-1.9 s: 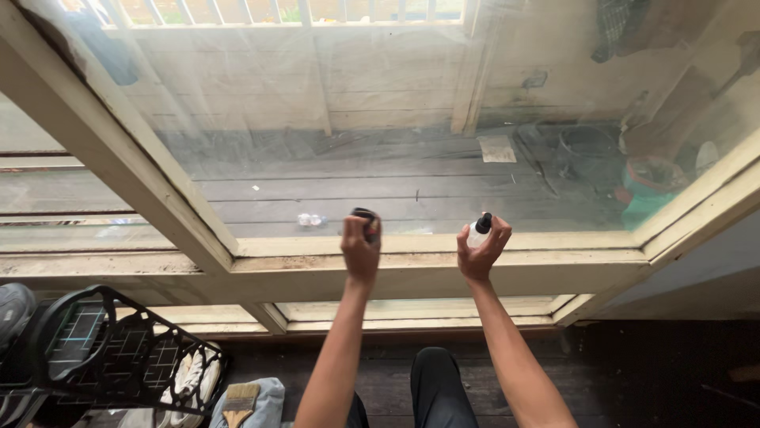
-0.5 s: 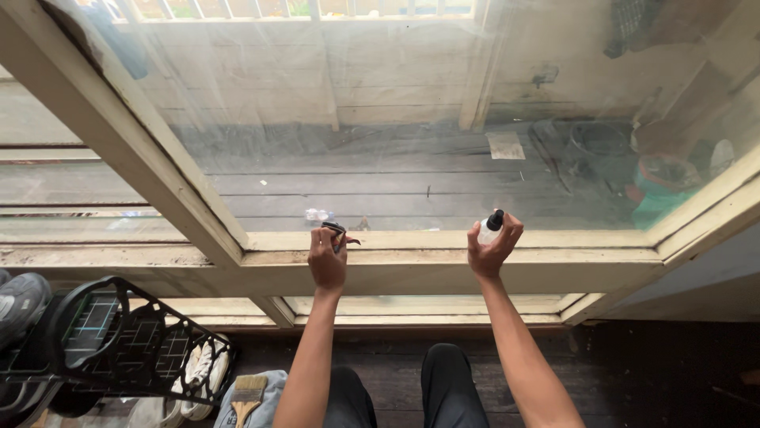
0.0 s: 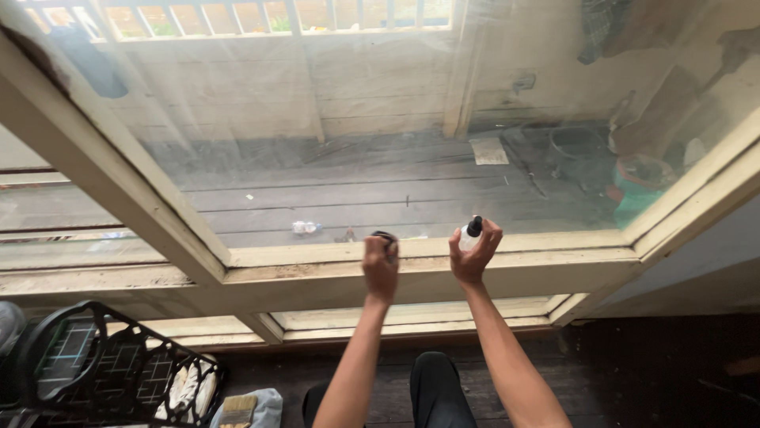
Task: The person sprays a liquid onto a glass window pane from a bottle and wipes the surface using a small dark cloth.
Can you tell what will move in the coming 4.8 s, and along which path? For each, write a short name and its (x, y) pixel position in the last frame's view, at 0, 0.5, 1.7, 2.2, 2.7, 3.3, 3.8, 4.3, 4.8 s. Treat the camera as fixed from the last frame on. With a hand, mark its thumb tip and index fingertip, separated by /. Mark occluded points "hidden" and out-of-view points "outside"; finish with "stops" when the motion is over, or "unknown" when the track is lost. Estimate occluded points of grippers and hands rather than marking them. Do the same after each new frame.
small dark cloth: (385, 240) (428, 241) (421, 223) (300, 239) (376, 229) (339, 239) (361, 233) (400, 235) (300, 253)
left hand: (392, 239)/(388, 246) (433, 244)/(428, 239) (427, 225)/(421, 222) (307, 237)/(300, 236) (386, 227)/(382, 233) (345, 237)/(338, 239) (370, 229)/(363, 235) (403, 241)/(398, 238) (305, 246)/(298, 249)

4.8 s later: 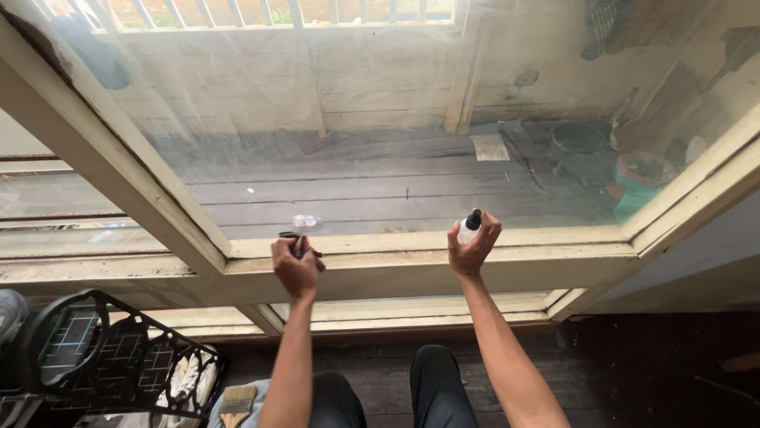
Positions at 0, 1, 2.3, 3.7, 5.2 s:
clear spray bottle with black nozzle: (469, 229) (469, 231) (470, 230) (467, 239) (494, 258)
small dark cloth: (299, 246) (298, 230) (361, 230) (356, 250) (358, 250)
left hand: (304, 239)/(297, 242) (306, 223)/(295, 228) (373, 229)/(360, 230) (369, 246)/(354, 248) (369, 246)/(355, 249)
right hand: (457, 224)/(477, 213) (458, 225)/(478, 214) (457, 222)/(477, 212) (460, 222)/(476, 201) (487, 244)/(503, 224)

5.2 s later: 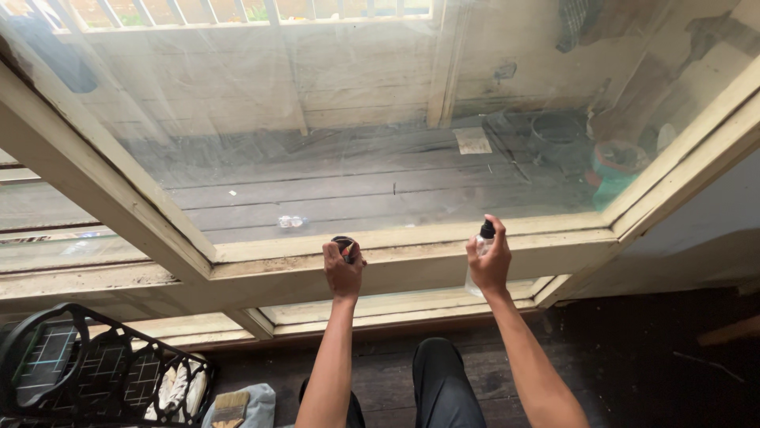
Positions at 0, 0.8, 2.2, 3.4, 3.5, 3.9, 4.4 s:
clear spray bottle with black nozzle: (481, 250) (499, 219) stops
small dark cloth: (346, 247) (342, 247) (468, 199) (393, 219) (399, 219) (409, 222) (431, 218)
left hand: (357, 243)/(343, 246) (356, 244)/(342, 246) (472, 204)/(464, 203) (405, 214)/(396, 221) (412, 216)/(403, 220) (406, 240)/(412, 219) (434, 231)/(443, 210)
right hand: (474, 236)/(489, 216) (487, 206)/(509, 192) (477, 214)/(500, 205) (485, 214)/(503, 203) stops

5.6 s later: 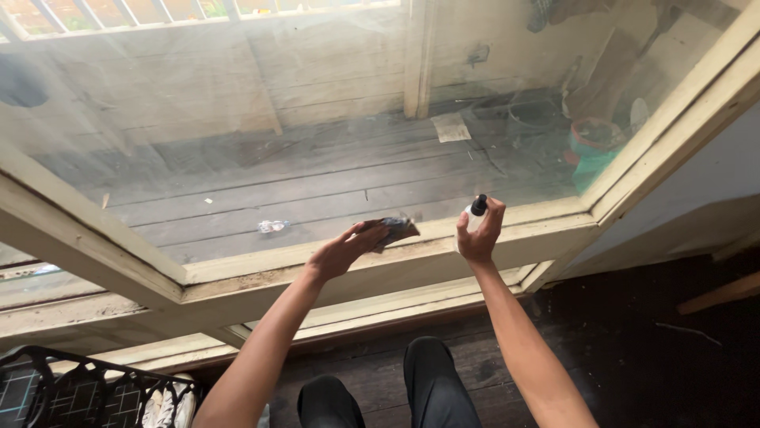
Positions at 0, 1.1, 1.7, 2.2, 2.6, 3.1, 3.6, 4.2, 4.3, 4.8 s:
small dark cloth: (389, 231) (379, 223) (423, 217) (332, 229) (338, 221) (429, 197) (335, 219) (354, 212) (388, 202) (426, 193)
left hand: (361, 247)/(387, 233) (386, 238)/(413, 224) (425, 237)/(449, 222) (338, 238)/(365, 228) (349, 232)/(371, 215) (437, 215)/(463, 198) (345, 236)/(368, 220) (365, 231)/(389, 214) (395, 222)/(422, 203) (432, 211)/(460, 195)

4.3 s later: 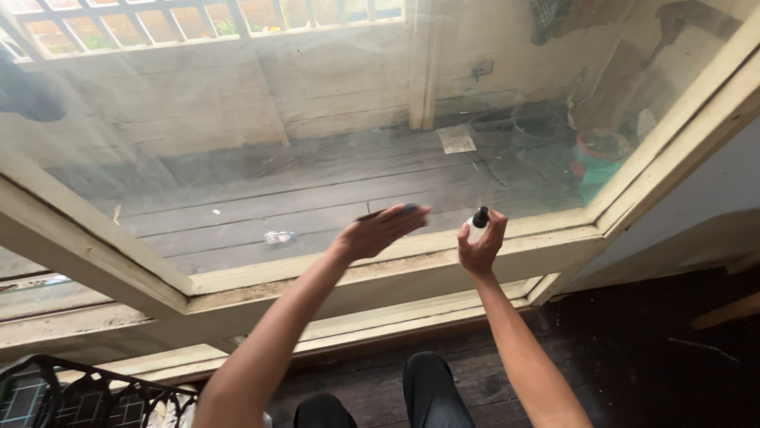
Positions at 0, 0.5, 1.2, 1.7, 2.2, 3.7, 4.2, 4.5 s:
clear spray bottle with black nozzle: (476, 228) (478, 230) (473, 233) (401, 243) (473, 230) (476, 229) (479, 231) (414, 256)
small dark cloth: (393, 214) (431, 205) (249, 245) (318, 233) (415, 232) (427, 233) (351, 241) (260, 242)
left hand: (401, 234)/(427, 215) (437, 223)/(466, 207) (262, 246)/(219, 241) (338, 238)/(304, 225) (420, 248)/(444, 231) (427, 257)/(452, 240) (358, 252)/(386, 240) (287, 246)/(268, 223)
right hand: (466, 223)/(483, 210) (467, 223)/(485, 213) (462, 226)/(479, 218) (386, 240)/(404, 223) (462, 223)/(482, 211) (464, 223)/(486, 210) (465, 224)/(487, 209) (400, 254)/(421, 229)

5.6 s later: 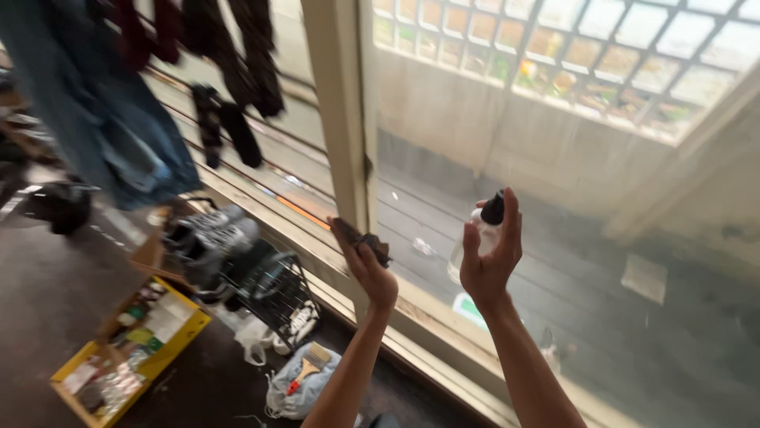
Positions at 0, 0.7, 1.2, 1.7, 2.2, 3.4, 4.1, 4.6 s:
clear spray bottle with black nozzle: (480, 234) (495, 111) (496, 127) (622, 103) (689, 103) (669, 111) (685, 115) (692, 108)
small dark cloth: (362, 244) (296, 157) (288, 68) outside (522, 47) (381, 34) (403, 89) (398, 165)
left hand: (360, 245)/(333, 222) (286, 153)/(249, 126) (279, 60)/(230, 27) outside (537, 74)/(548, 46) (398, 48)/(369, 4) (411, 105)/(412, 61) (414, 175)/(392, 146)
right hand: (471, 222)/(510, 191) (475, 95)/(516, 47) (478, 103)/(509, 57) (654, 73)/(724, 17) (730, 77)/outside (703, 93)/outside (720, 95)/outside (724, 87)/outside

